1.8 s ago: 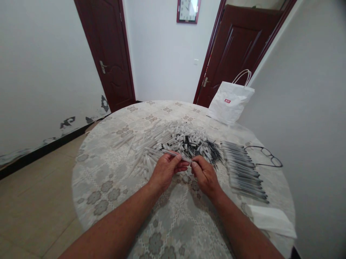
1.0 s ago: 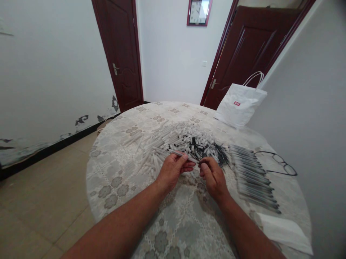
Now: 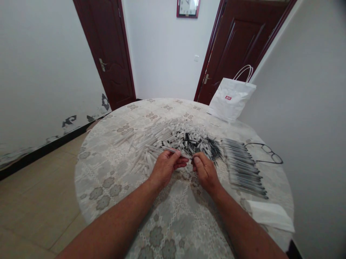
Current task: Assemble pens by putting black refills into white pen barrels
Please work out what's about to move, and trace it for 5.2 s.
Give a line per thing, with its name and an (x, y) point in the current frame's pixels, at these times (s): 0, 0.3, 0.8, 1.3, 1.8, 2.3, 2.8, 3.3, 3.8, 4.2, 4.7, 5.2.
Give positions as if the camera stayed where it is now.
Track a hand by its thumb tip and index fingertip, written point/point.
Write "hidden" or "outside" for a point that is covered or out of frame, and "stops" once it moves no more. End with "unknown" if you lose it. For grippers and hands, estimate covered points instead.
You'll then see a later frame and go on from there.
translucent white pen: (181, 154) (181, 154) (187, 154) (200, 144) (199, 145) (192, 151) (189, 153) (177, 153) (176, 155) (179, 154) (211, 162) (240, 170)
left hand: (181, 152)/(180, 153) (182, 152)/(180, 154) (186, 160)/(185, 160) (182, 171)/(181, 173) (180, 154)/(179, 153) (173, 147)/(173, 145) (174, 148)/(176, 146) (166, 143)/(167, 143) (167, 144)/(168, 145) (175, 147)/(176, 147) (185, 159)/(184, 157) (186, 164)/(186, 162)
right hand: (195, 159)/(193, 163) (194, 160)/(192, 164) (196, 158)/(194, 158) (209, 151)/(206, 149) (209, 153)/(206, 151) (205, 157)/(202, 155) (204, 158)/(200, 156) (188, 165)/(185, 160) (186, 165)/(183, 164) (187, 163)/(185, 165) (221, 168)/(219, 169) (250, 174)/(244, 171)

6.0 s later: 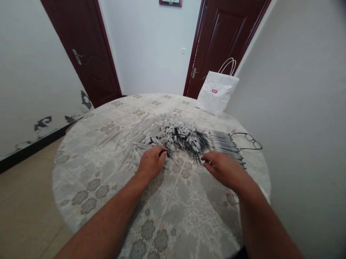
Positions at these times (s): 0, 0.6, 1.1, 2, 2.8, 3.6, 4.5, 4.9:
right hand: (204, 163)/(202, 162) (179, 163)/(181, 164) (176, 159)/(174, 155) (180, 156)/(178, 152) (181, 155)/(180, 155) (193, 154)/(197, 157) (184, 154)/(186, 153) (182, 156)/(182, 155)

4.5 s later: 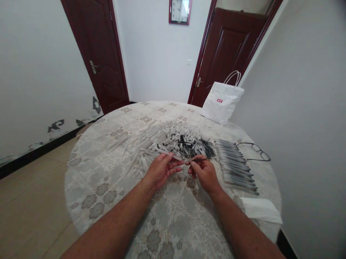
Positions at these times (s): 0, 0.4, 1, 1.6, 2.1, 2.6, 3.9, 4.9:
translucent white pen barrel: (172, 155) (172, 156) (170, 155) (167, 154) (158, 147) (166, 151) (174, 159) (157, 147)
black pen refill: (199, 160) (198, 164) (169, 182) (168, 185) (180, 172) (192, 159) (181, 166) hidden
left hand: (175, 154)/(175, 157) (176, 156)/(176, 158) (173, 154)/(172, 156) (168, 151)/(167, 154) (157, 144)/(157, 147) (167, 149)/(166, 152) (179, 160)/(179, 162) (156, 144)/(158, 146)
right hand: (191, 162)/(193, 161) (189, 164)/(189, 163) (201, 161)/(197, 156) (173, 200)/(171, 199) (167, 202)/(168, 205) (204, 155)/(206, 151) (186, 170)/(187, 170) (183, 169)/(177, 162)

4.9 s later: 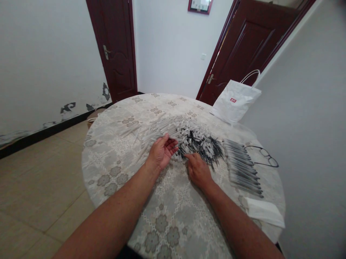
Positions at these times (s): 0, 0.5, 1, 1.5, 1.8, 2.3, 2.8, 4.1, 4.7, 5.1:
translucent white pen barrel: (169, 138) (169, 140) (169, 139) (171, 139) (172, 139) (172, 139) (172, 139) (182, 146) (184, 147) (185, 148)
left hand: (169, 135)/(170, 138) (169, 135)/(170, 139) (170, 135)/(171, 139) (171, 136)/(171, 140) (172, 137)/(172, 140) (172, 137)/(173, 140) (173, 137)/(173, 141) (185, 146)/(183, 145) (187, 147)/(185, 147) (188, 148)/(186, 148)
right hand: (190, 163)/(185, 156) (185, 158)/(184, 154) (183, 158)/(183, 158) (185, 159)/(186, 158) (185, 160)/(186, 159) (184, 158)/(185, 157) (184, 158)/(185, 159) (193, 153)/(194, 150) (201, 150)/(195, 157) (197, 153)/(194, 158)

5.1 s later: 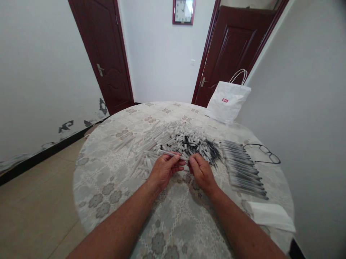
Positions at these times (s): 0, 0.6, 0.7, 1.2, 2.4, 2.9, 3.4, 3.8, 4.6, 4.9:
translucent white pen barrel: (178, 156) (178, 156) (178, 156) (178, 156) (178, 156) (180, 155) (200, 154) (199, 149) (195, 153) (193, 154)
left hand: (180, 156)/(180, 155) (181, 156)/(180, 156) (181, 156)/(180, 156) (181, 156)/(180, 156) (179, 155)/(181, 157) (178, 154)/(178, 154) (188, 175)/(191, 168) (186, 176)/(187, 176) (180, 157)/(180, 154) (180, 157)/(180, 155)
right hand: (190, 160)/(189, 165) (191, 160)/(190, 169) (193, 159)/(190, 169) (193, 159)/(190, 168) (192, 161)/(191, 172) (195, 156)/(192, 161) (214, 144)/(212, 150) (211, 146)/(208, 146) (214, 146)/(210, 150) (210, 147)/(208, 151)

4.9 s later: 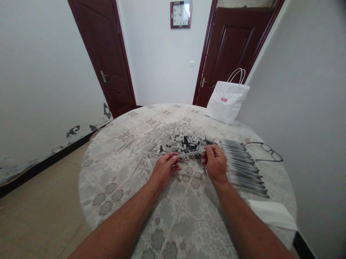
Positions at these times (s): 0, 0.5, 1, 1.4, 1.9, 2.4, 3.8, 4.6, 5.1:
translucent white pen barrel: (191, 153) (177, 156) (173, 156) (172, 157) (175, 157) (202, 160) hidden hidden hidden
left hand: (178, 156)/(179, 155) (166, 149)/(165, 148) (164, 148)/(165, 150) (164, 148)/(165, 150) (172, 150)/(172, 151) (179, 157)/(179, 157) (160, 146)/(161, 147) (156, 144)/(157, 146) (156, 144)/(157, 146)
right hand: (207, 147)/(205, 151) (187, 163)/(185, 160) (181, 166)/(179, 164) (180, 166)/(179, 169) (181, 165)/(179, 165) (211, 164)/(208, 164) (216, 166)/(213, 165) (165, 175)/(165, 168) (174, 171)/(176, 171)

